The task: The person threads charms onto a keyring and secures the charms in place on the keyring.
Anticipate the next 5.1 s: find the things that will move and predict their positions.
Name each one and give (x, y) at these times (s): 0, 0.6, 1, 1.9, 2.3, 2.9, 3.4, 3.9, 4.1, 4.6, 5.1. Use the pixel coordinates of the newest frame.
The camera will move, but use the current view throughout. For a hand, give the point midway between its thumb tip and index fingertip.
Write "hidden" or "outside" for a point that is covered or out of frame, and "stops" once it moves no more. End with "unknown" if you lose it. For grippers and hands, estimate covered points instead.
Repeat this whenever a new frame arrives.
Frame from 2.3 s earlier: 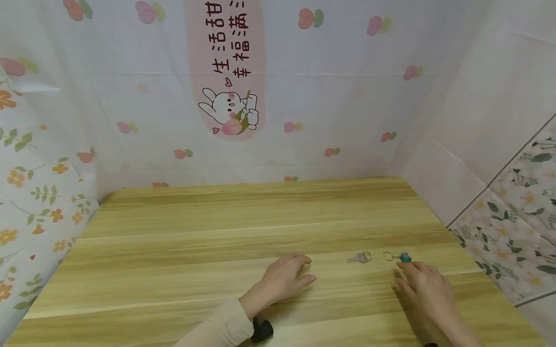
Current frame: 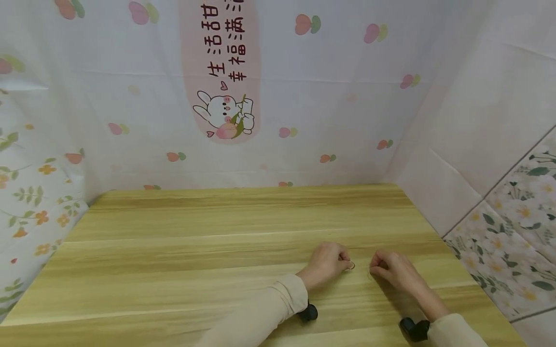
silver key with small ring: (349, 266) (332, 270) (317, 268) (304, 276) (305, 275) (307, 274) (308, 273) (305, 278) stops
keyring with teal charm: (373, 275) (342, 269) (323, 270) (310, 277) (309, 277) (311, 278) (313, 283) (320, 283) stops
left hand: (354, 266) (337, 264) (319, 264) (309, 269) (309, 269) (309, 266) (309, 272) stops
right hand: (375, 272) (340, 259) (323, 261) (313, 267) (316, 267) (318, 263) (314, 265) stops

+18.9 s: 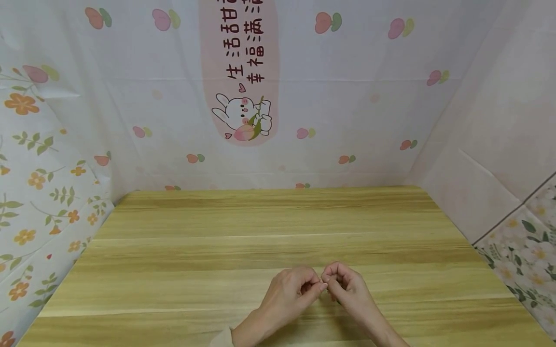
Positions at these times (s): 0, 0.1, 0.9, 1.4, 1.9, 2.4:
silver key with small ring: (320, 293) (320, 293) (317, 287) (308, 279) (300, 283) (295, 287)
keyring with teal charm: (324, 280) (325, 281) (324, 281) (317, 280) (312, 284) (305, 286)
left hand: (324, 293) (325, 292) (321, 279) (312, 268) (304, 280) (296, 286)
right hand: (326, 280) (327, 280) (326, 277) (319, 279) (320, 289) (318, 292)

